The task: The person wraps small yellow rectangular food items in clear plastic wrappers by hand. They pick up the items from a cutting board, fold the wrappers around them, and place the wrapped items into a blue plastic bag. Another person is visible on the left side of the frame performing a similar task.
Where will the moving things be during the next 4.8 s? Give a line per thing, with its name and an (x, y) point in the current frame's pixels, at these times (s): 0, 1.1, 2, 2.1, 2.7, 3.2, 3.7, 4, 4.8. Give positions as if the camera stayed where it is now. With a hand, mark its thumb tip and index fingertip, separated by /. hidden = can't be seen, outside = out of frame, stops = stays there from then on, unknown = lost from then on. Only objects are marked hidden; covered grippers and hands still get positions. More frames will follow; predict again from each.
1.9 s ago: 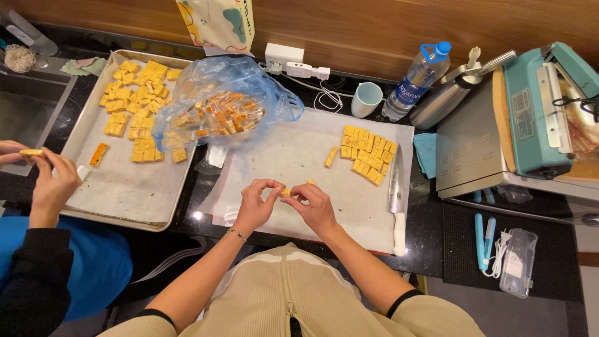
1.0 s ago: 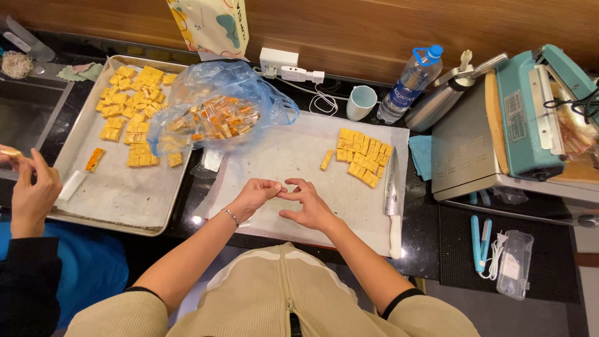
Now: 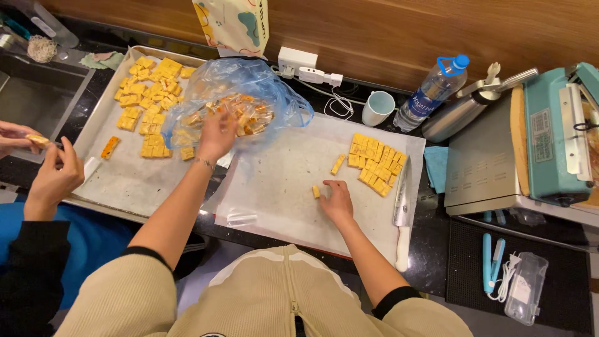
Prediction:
yellow rectangular food piece: (316, 192) (319, 195) (286, 191) (285, 192) (290, 188) (291, 191) (295, 189) stops
clear plastic wrapper: hidden (250, 219) (274, 197) (275, 195) (279, 186) (283, 187) stops
left hand: (239, 123)/(230, 112) (253, 221)/(252, 219) (273, 200)/(274, 201) (274, 198)/(275, 199) (276, 185)/(278, 186) (281, 184)/(284, 186) (285, 183)/(288, 184) (287, 184)/(289, 185) (295, 183)/(299, 183)
right hand: (321, 198)/(324, 184) (318, 204)/(322, 195) (286, 196)/(289, 187) (284, 196)/(287, 188) (289, 192)/(294, 184) (293, 194)/(292, 186) (296, 193)/(295, 185) (297, 194)/(298, 186) (286, 204)/(291, 186)

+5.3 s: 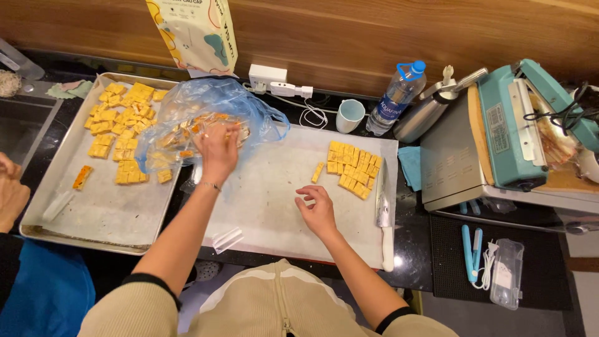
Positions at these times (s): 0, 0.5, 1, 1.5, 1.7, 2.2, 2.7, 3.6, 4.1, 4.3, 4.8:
yellow rectangular food piece: (315, 177) (315, 177) (314, 184) (321, 189) (323, 191) (330, 196) (277, 205) (287, 203) (283, 208) stops
yellow rectangular food piece: (320, 167) (320, 167) (307, 177) (312, 185) (318, 190) stops
clear plastic wrapper: hidden hidden hidden hidden hidden (242, 233) (262, 206) (269, 203) stops
left hand: (234, 132)/(240, 131) (236, 238)/(233, 234) (239, 243)/(239, 240) (239, 243)/(243, 237) (238, 243)/(243, 239) (239, 234)/(240, 233) (262, 207)/(262, 208) (266, 204)/(269, 205) stops
right hand: (296, 200)/(297, 192) (308, 179)/(321, 176) (317, 191)/(316, 180) (321, 195)/(319, 182) (323, 196)/(324, 184) (330, 201)/(334, 196) (276, 212)/(282, 202) (287, 209)/(291, 200) (287, 215)/(286, 207) stops

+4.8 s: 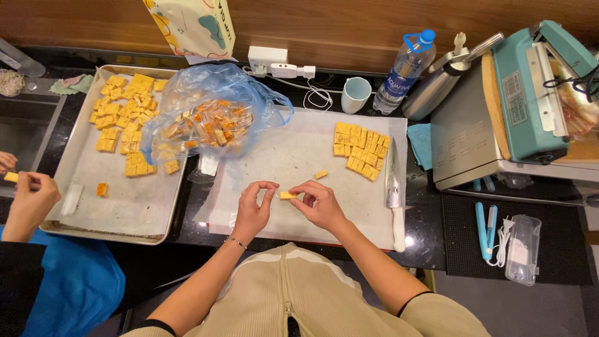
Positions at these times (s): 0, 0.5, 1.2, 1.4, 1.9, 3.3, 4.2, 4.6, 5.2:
yellow rectangular food piece: (286, 196) (286, 191) (226, 143) hidden hidden hidden hidden hidden hidden
yellow rectangular food piece: (321, 174) (321, 174) (317, 176) (316, 176) (320, 177) (284, 196) (277, 201) (275, 201) (271, 217)
clear plastic wrapper: (277, 190) (282, 190) (226, 143) hidden hidden hidden hidden hidden hidden
clear plastic wrapper: hidden hidden hidden hidden (253, 222) (271, 197) (275, 201) (275, 201) (275, 213)
left hand: (272, 189)/(274, 191) (278, 190)/(280, 191) (239, 132)/(240, 131) (233, 147)/(230, 136) (252, 227)/(250, 224) (271, 197)/(271, 198) (282, 198)/(284, 198) (279, 197)/(281, 198) (279, 206)/(284, 207)
right hand: (293, 201)/(291, 194) (289, 197)/(293, 184) (300, 189)/(301, 179) (317, 185)/(318, 175) (319, 184)/(321, 171) (285, 202)/(286, 191) (276, 213)/(281, 206) (282, 219)/(278, 205) (289, 232)/(279, 212)

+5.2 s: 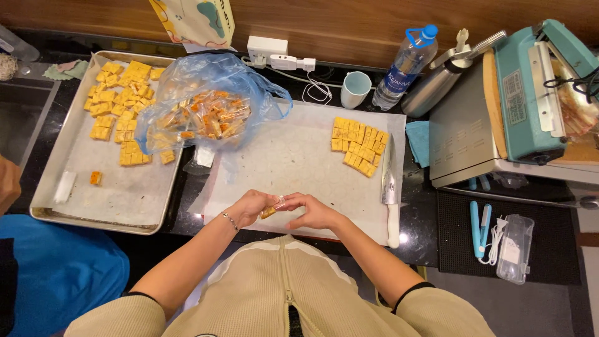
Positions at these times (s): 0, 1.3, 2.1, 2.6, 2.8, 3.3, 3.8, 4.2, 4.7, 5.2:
yellow food piece in clear wrapper: hidden hidden hidden (229, 108) (233, 121) (246, 142) (270, 152) (270, 158) (263, 180) (271, 177)
left hand: (277, 201)/(282, 202) (256, 220)/(257, 215) (228, 132)/(221, 119) (234, 116)/(226, 111) (238, 129)/(230, 119) (256, 154)/(246, 135) (277, 160)/(271, 147) (264, 154)/(267, 155) (266, 165)/(268, 165) (268, 179)/(269, 172)
right hand: (286, 228)/(276, 207) (336, 151)/(332, 148) (300, 171)/(297, 158) (295, 171)/(293, 163) (260, 132)/(258, 116) (259, 143)/(259, 138) (281, 151)/(283, 150) (279, 162)/(279, 153) (273, 182)/(270, 174) (283, 163)/(280, 171)

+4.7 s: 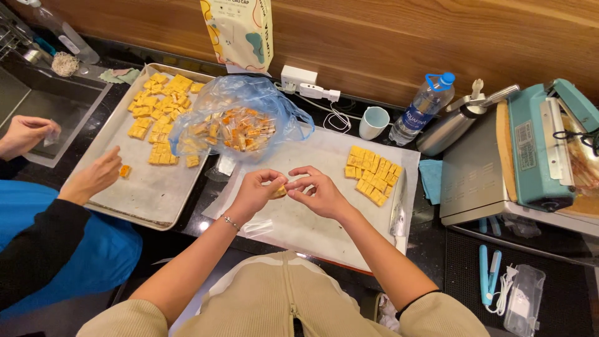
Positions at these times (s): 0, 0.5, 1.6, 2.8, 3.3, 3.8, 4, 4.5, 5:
yellow food piece in clear wrapper: (280, 191) (287, 190) (271, 160) (281, 182) (282, 193) (283, 190) (283, 191) (285, 193) (289, 186)
left hand: (284, 178)/(286, 179) (284, 192)/(285, 185) (272, 167)/(263, 159) (285, 188)/(279, 176) (283, 183)/(281, 178) (284, 182)/(279, 179) (286, 181)/(281, 178) (284, 182)/(282, 183) (286, 190)/(286, 184)
right hand: (290, 193)/(287, 186) (299, 179)/(296, 187) (308, 190)/(305, 190) (284, 180)/(279, 174) (287, 180)/(283, 179) (287, 177)/(285, 180) (288, 178)/(286, 181) (290, 179)/(288, 181) (297, 177)/(295, 178)

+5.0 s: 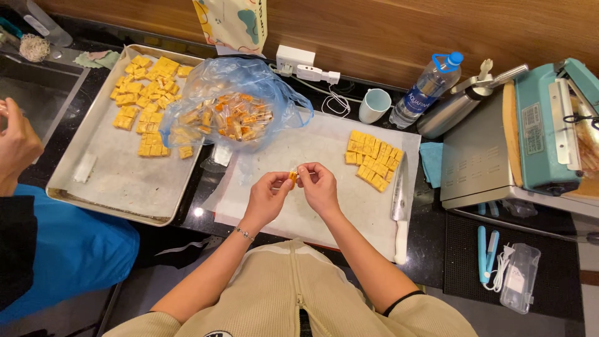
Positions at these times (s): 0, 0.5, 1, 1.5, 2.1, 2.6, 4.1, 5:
yellow food piece in clear wrapper: (293, 177) (299, 176) (304, 175) (303, 175) (297, 183) stops
left hand: (290, 181)/(290, 175) (293, 184)/(292, 181) (299, 187)/(302, 184) (299, 190)/(295, 183) (299, 175)/(297, 167) stops

